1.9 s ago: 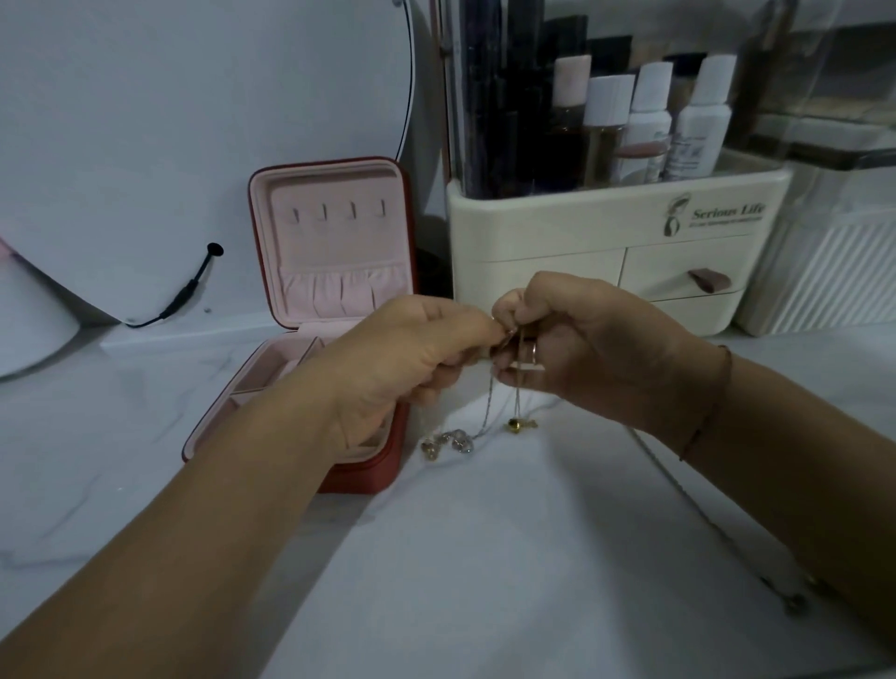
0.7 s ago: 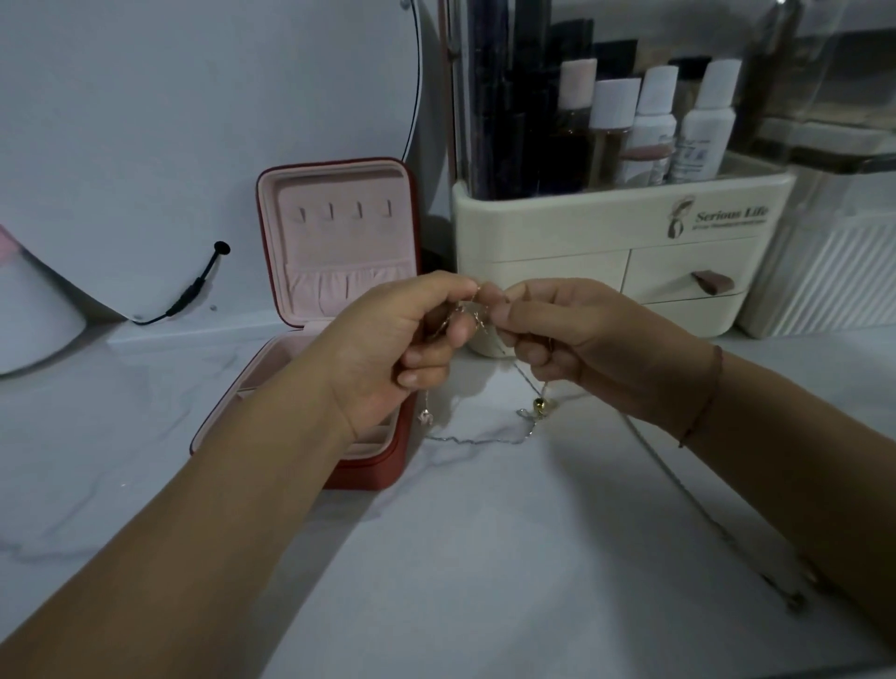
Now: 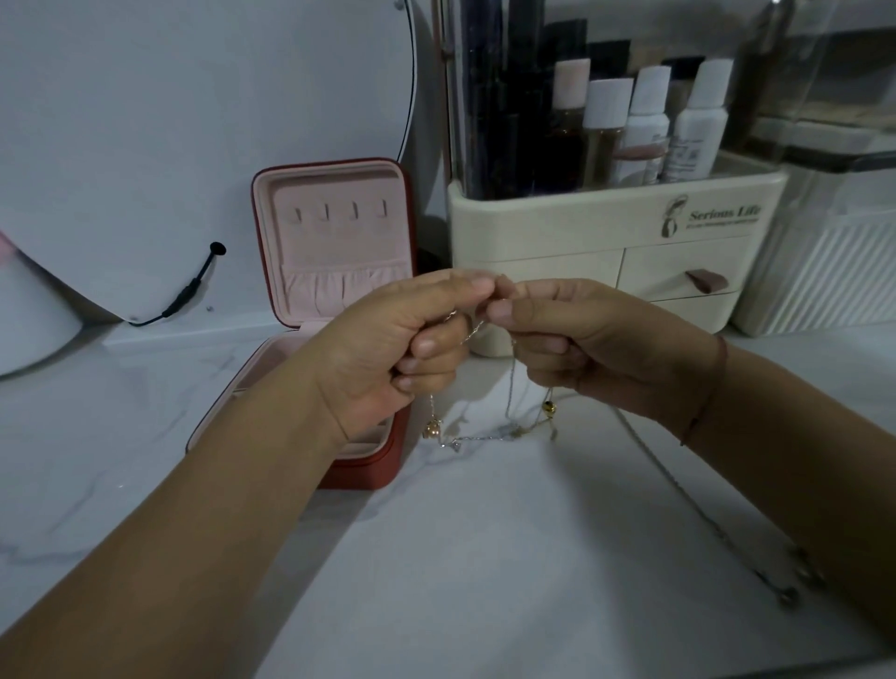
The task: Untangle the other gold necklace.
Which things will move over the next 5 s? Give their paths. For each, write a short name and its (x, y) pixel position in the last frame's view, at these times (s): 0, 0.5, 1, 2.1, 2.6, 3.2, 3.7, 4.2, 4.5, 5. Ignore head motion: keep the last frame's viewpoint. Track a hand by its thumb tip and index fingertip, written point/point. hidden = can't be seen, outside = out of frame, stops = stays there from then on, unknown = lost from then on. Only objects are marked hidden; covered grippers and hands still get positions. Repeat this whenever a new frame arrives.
gold necklace with ball pendant: (549, 403) (544, 400) (493, 291) (508, 318) (507, 318) (457, 308) (424, 276) (410, 278) (449, 267) (465, 241)
silver necklace with charms: (493, 433) (496, 427) (474, 406) (487, 408) (477, 421) (496, 427) (517, 434) (505, 431) (537, 385) (506, 391)
left hand: (489, 286)/(516, 300) (489, 309)/(489, 322) (450, 280)/(463, 322) (520, 312)/(528, 319) (503, 310)/(516, 324) (435, 264)/(456, 265) (303, 168)/(325, 164) (353, 176)/(353, 221) (421, 260)/(397, 306) (380, 208)/(377, 138)
right hand: (490, 315)/(491, 335) (500, 304)/(523, 319) (533, 312)/(529, 337) (512, 291)/(493, 264) (529, 284)/(514, 265) (493, 306)/(477, 347) (510, 299)/(492, 323) (534, 262)/(512, 281) (548, 236)/(545, 263) (535, 248)/(534, 277)

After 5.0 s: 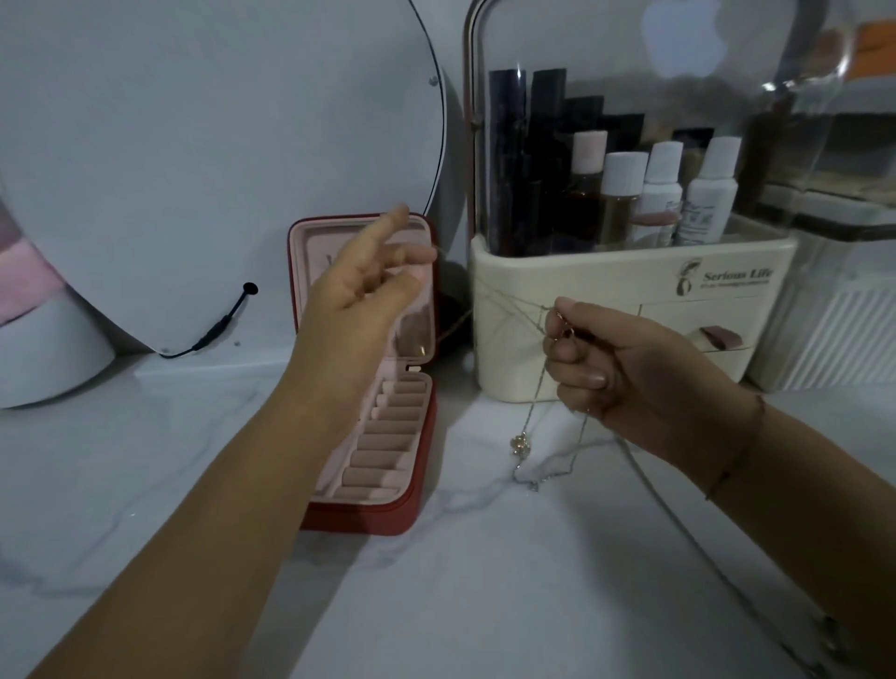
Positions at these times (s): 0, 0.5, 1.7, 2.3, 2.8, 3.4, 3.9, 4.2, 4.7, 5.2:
gold necklace with ball pendant: (490, 297) (466, 296) (466, 330) (513, 387) (506, 418) (500, 425) (499, 378) (511, 367) (513, 376) (504, 397)
silver necklace with charms: (526, 441) (548, 443) (574, 434) (583, 444) (578, 457) (569, 459) (565, 399) (570, 361) (574, 356) (550, 387)
left hand: (412, 265)/(413, 202) (396, 258)/(376, 209) (446, 331)/(405, 381) (519, 343)/(536, 353) (523, 347)/(532, 352) (509, 337)/(504, 338) (463, 327)/(465, 323) (425, 308)/(434, 308) (448, 302)/(438, 295) (444, 322)/(466, 303)
right hand: (555, 304)/(555, 332) (551, 301)/(551, 332) (574, 295)/(572, 318) (560, 296)/(518, 321) (554, 296)/(498, 328) (544, 299)/(484, 321) (557, 296)/(558, 318) (568, 286)/(571, 307) (574, 283)/(579, 304) (547, 336)/(554, 352)

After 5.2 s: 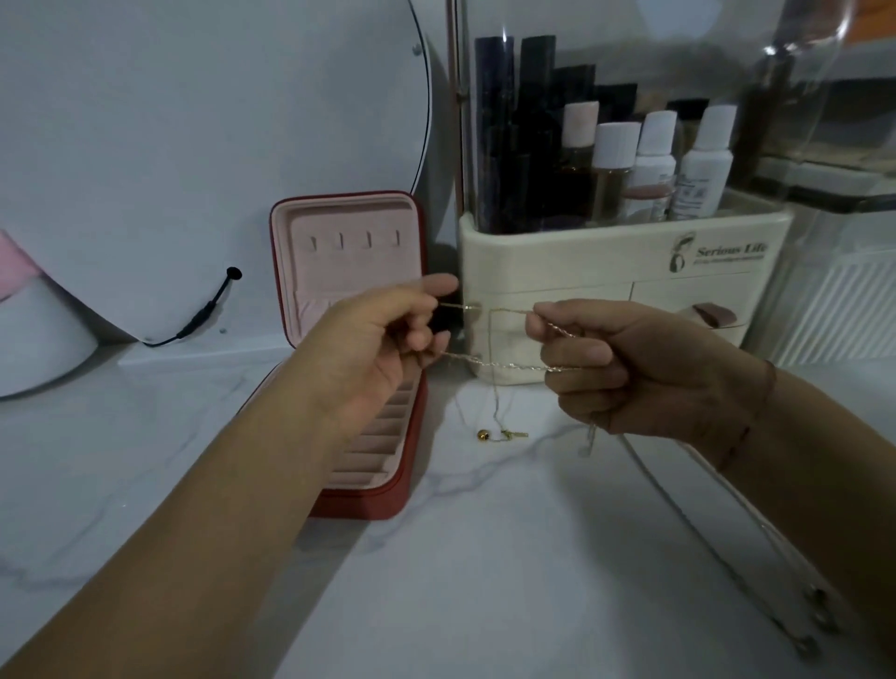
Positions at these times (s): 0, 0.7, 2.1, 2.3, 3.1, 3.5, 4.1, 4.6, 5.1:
gold necklace with ball pendant: (493, 378) (489, 413) (450, 379) (451, 364) (452, 330) (446, 338) (449, 358) (434, 409) (444, 383)
silver necklace with charms: (539, 367) (551, 368) (537, 411) (516, 427) (504, 431) (500, 429) (504, 403) (523, 418) (502, 402)
left hand: (430, 302)/(453, 283) (518, 361)/(519, 356) (414, 233)/(447, 208) (422, 234)/(449, 194) (400, 216)/(421, 187) (389, 214)/(409, 195) (437, 292)/(461, 259) (407, 247)/(440, 193) (390, 197)/(430, 154)
right hand: (536, 315)/(543, 331) (540, 307)/(539, 321) (509, 360)/(505, 368) (496, 381)/(491, 392) (473, 423)/(485, 443) (475, 400)/(457, 419) (491, 360)/(477, 390) (505, 356)/(477, 382) (491, 392)/(488, 407)

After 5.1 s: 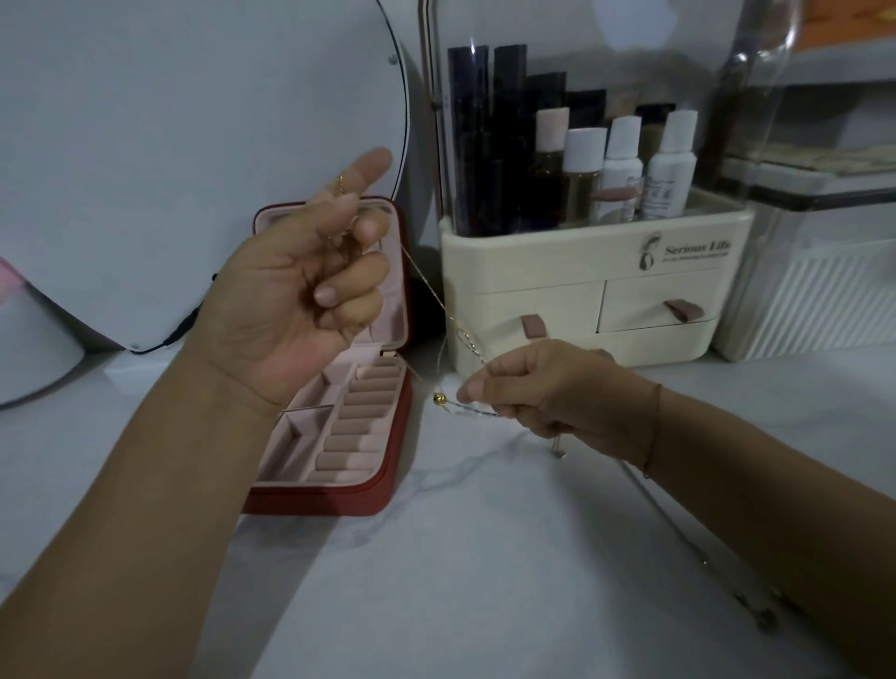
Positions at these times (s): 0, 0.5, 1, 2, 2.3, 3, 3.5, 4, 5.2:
gold necklace with ball pendant: (424, 381) (437, 345) (436, 350) (463, 431) (469, 435) (431, 415) (436, 363) (465, 435) (526, 509)
silver necklace with charms: (483, 399) (489, 363) (482, 386) (504, 379) (523, 407) (501, 371) (511, 330) (540, 335) (537, 359)
left hand: (364, 204)/(403, 162) (404, 161)/(433, 122) (413, 179)/(443, 142) (430, 324)/(467, 272) (407, 306)/(452, 264) (350, 273)/(389, 245) (324, 269)/(356, 239) (399, 361)/(444, 356) (559, 426)/(560, 415)
right hand: (471, 389)/(470, 404) (466, 401)/(458, 407) (476, 374)/(469, 383) (497, 321)/(480, 339) (506, 307)/(486, 330) (521, 302)/(521, 323) (570, 244)/(554, 267) (595, 212)/(548, 211) (578, 237)/(516, 207)

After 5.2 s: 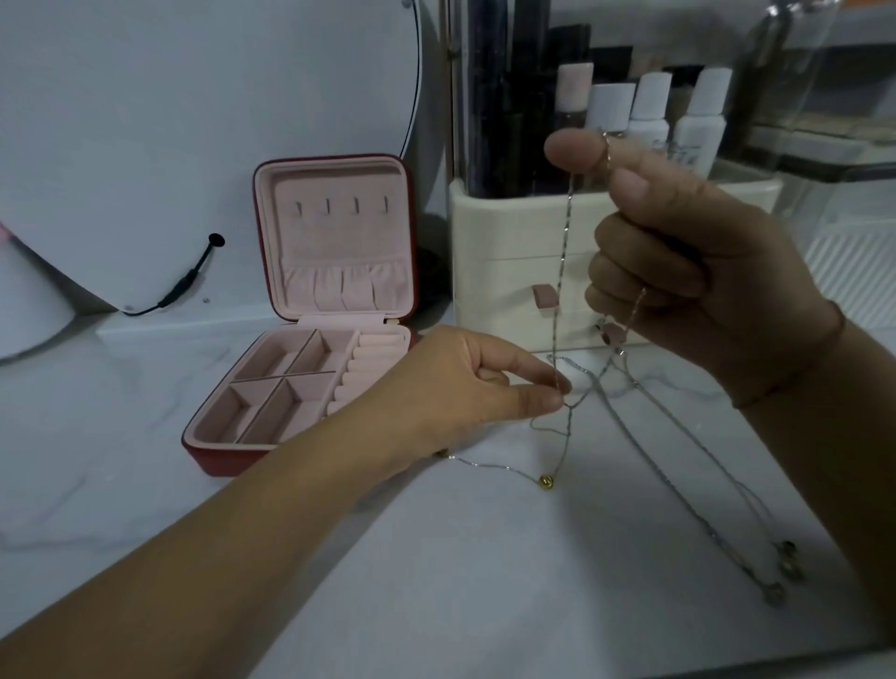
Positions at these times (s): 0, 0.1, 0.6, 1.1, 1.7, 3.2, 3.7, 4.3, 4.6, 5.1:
gold necklace with ball pendant: (539, 477) (541, 482) (543, 476) (537, 470) (497, 410) (469, 431) (462, 424) (451, 420) (445, 401) (432, 392)
silver necklace with charms: (557, 322) (576, 327) (584, 341) (585, 338) (526, 348) (501, 459) (496, 459) (516, 475) (504, 476) (492, 469)
left hand: (573, 395)/(574, 385) (577, 396)/(574, 388) (585, 445)/(590, 406) (590, 399)/(590, 391) (483, 289)/(495, 316) (481, 311)/(491, 339) (458, 286)/(454, 330) (444, 275)/(468, 297) (445, 273)/(471, 290) (439, 267)/(475, 273)
right hand: (609, 190)/(545, 154) (615, 186)/(547, 150) (624, 178)/(556, 131) (630, 175)/(562, 125) (555, 283)/(556, 324) (493, 355)/(474, 346) (468, 355)/(468, 376) (460, 394)/(463, 398) (443, 430)/(457, 412) (428, 438)/(437, 429)

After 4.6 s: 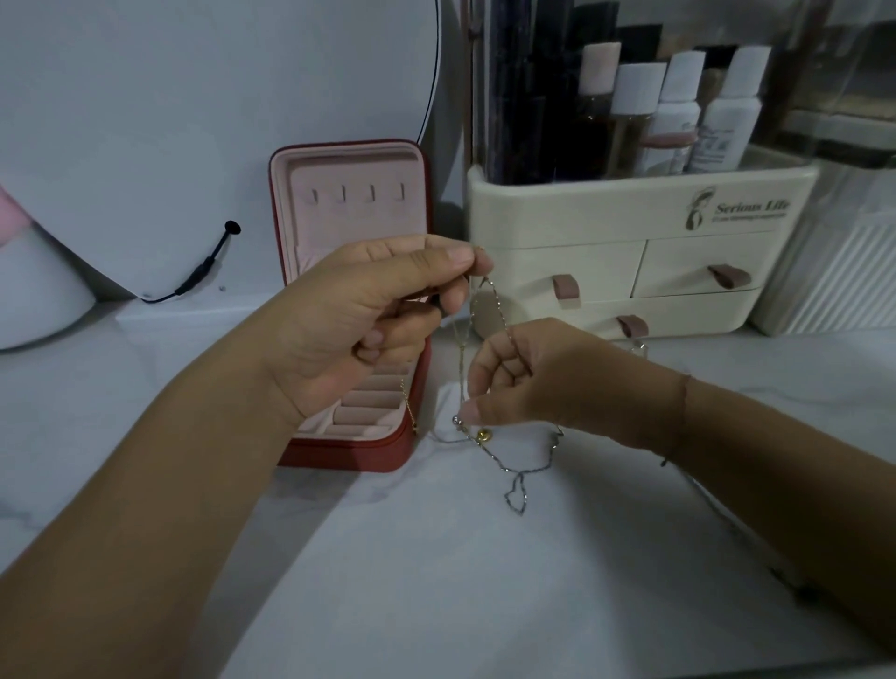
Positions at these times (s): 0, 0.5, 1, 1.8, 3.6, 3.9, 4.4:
gold necklace with ball pendant: (462, 392) (449, 383) (452, 388) (498, 400) (498, 412) (493, 407) (462, 370)
silver necklace with charms: (521, 469) (509, 462) (509, 456) (579, 396) (612, 373) (615, 371) (620, 371)
left hand: (465, 261)/(492, 278) (460, 254)/(496, 261) (437, 244)/(473, 245) (476, 279)/(517, 274) (504, 327)/(486, 350) (509, 334)/(448, 318) (481, 300)/(439, 263)
right hand: (459, 421)/(473, 404) (444, 429)/(453, 421) (463, 405)/(451, 405) (514, 296)/(494, 312) (550, 258)/(535, 286) (554, 258)/(535, 284) (546, 263)/(537, 288)

